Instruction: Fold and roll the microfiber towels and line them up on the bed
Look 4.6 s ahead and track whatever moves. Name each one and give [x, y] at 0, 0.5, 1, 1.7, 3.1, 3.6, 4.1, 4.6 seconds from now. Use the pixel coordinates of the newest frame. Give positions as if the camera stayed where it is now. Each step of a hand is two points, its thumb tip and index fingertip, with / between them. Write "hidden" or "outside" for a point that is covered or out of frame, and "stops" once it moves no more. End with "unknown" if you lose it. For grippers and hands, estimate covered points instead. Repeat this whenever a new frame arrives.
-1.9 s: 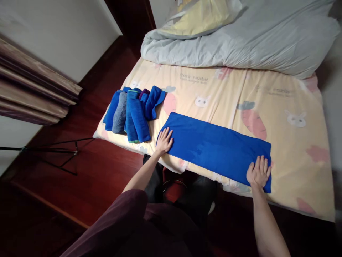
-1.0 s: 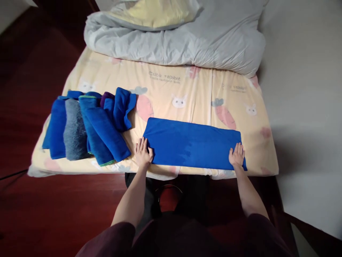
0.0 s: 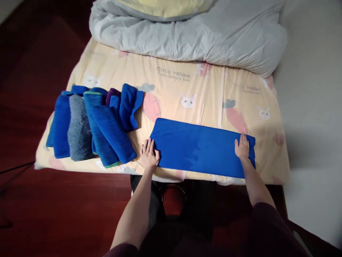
left hand: [156, 150]/[154, 139] [156, 150]/[154, 139] [156, 150]/[154, 139] [200, 142]/[200, 133] [166, 150]/[166, 140] stops
right hand: [236, 140]/[241, 135] [238, 142]/[246, 137] [234, 157]/[241, 150] [234, 158]/[241, 150] [233, 157]/[240, 150] [230, 142]/[235, 135] [243, 139]/[249, 135] [247, 176]/[253, 169]

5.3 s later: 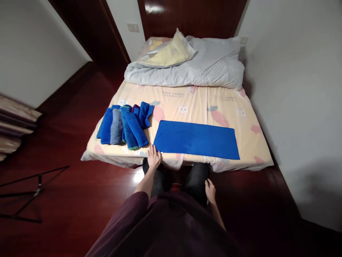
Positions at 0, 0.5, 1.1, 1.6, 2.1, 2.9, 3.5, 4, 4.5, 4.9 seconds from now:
blue microfiber towel: [196, 139] [196, 139] [196, 139] [196, 142] [196, 142] [199, 141] [203, 134] [194, 128] [183, 142] [183, 134]
left hand: [159, 152]/[154, 145] [159, 170]/[161, 165] [184, 153]/[187, 151] [197, 130]/[199, 128] [199, 124]/[199, 124] [200, 118]/[201, 118] [189, 107]/[188, 104] [163, 108]/[163, 105] [140, 129]/[142, 123] [153, 111]/[153, 109]
right hand: [206, 180]/[205, 179] [194, 158]/[194, 157] [196, 155]/[194, 153] unknown

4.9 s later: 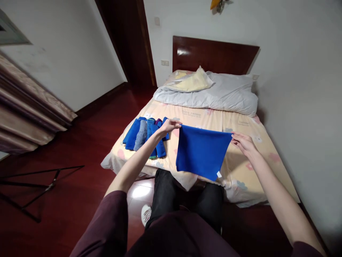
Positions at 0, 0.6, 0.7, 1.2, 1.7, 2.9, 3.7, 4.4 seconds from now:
blue microfiber towel: [202, 151] [198, 139] [196, 146] [196, 148] [196, 151] [194, 157] [194, 156] [195, 151]
left hand: [184, 126]/[182, 124] [178, 148]/[178, 143] [178, 157]/[177, 153] [177, 159]/[176, 156] [177, 166]/[175, 163] [185, 138]/[181, 140] [184, 135]/[183, 134] [191, 136]/[192, 132]
right hand: [230, 135]/[231, 133] [217, 154]/[218, 155] [212, 163]/[213, 164] [213, 167]/[217, 169] [210, 170]/[215, 173] [208, 143]/[212, 145] [208, 138]/[212, 140] [202, 136]/[203, 133]

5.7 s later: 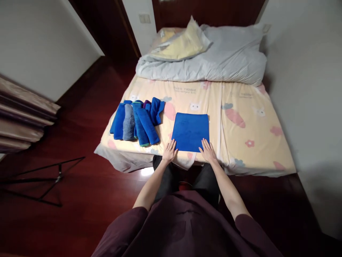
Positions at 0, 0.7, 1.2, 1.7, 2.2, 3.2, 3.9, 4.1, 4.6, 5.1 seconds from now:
left hand: [178, 150]/[177, 141] [171, 150]/[170, 147] [173, 147]/[172, 149] [171, 146]/[170, 144] [175, 150]/[174, 147] [173, 143]/[174, 144] stops
right hand: [199, 148]/[201, 140] [211, 151]/[210, 150] [209, 153]/[210, 150] [207, 153]/[209, 148] [208, 154]/[207, 151] [207, 146]/[208, 147] stops

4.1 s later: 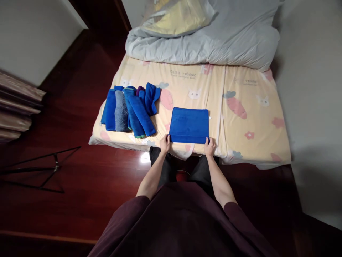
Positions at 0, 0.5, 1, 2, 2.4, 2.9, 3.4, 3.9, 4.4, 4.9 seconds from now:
blue microfiber towel: [189, 126] [188, 126] [189, 127] [189, 128] [189, 127] [189, 128] [189, 128] [189, 130] stops
left hand: [169, 135]/[171, 137] [169, 134]/[170, 136] [170, 136]/[170, 138] [169, 135]/[168, 137] [169, 135]/[170, 135] [168, 141]/[171, 135] [174, 142]/[174, 138] [171, 142]/[173, 142] [169, 145]/[177, 142] [171, 141]/[175, 137]
right hand: [208, 138]/[207, 138] [209, 138]/[207, 138] [208, 138]/[208, 138] [209, 138]/[209, 138] [210, 141]/[206, 138] [208, 143]/[206, 138] [204, 146]/[206, 139] [208, 145]/[204, 143] [207, 148]/[202, 144] [206, 144]/[204, 141]

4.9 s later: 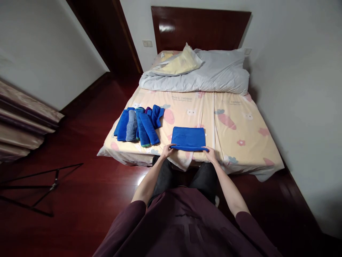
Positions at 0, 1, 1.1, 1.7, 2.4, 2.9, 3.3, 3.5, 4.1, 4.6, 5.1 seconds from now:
blue microfiber towel: [189, 139] [189, 143] [188, 143] [189, 143] [189, 142] [189, 142] [189, 144] stops

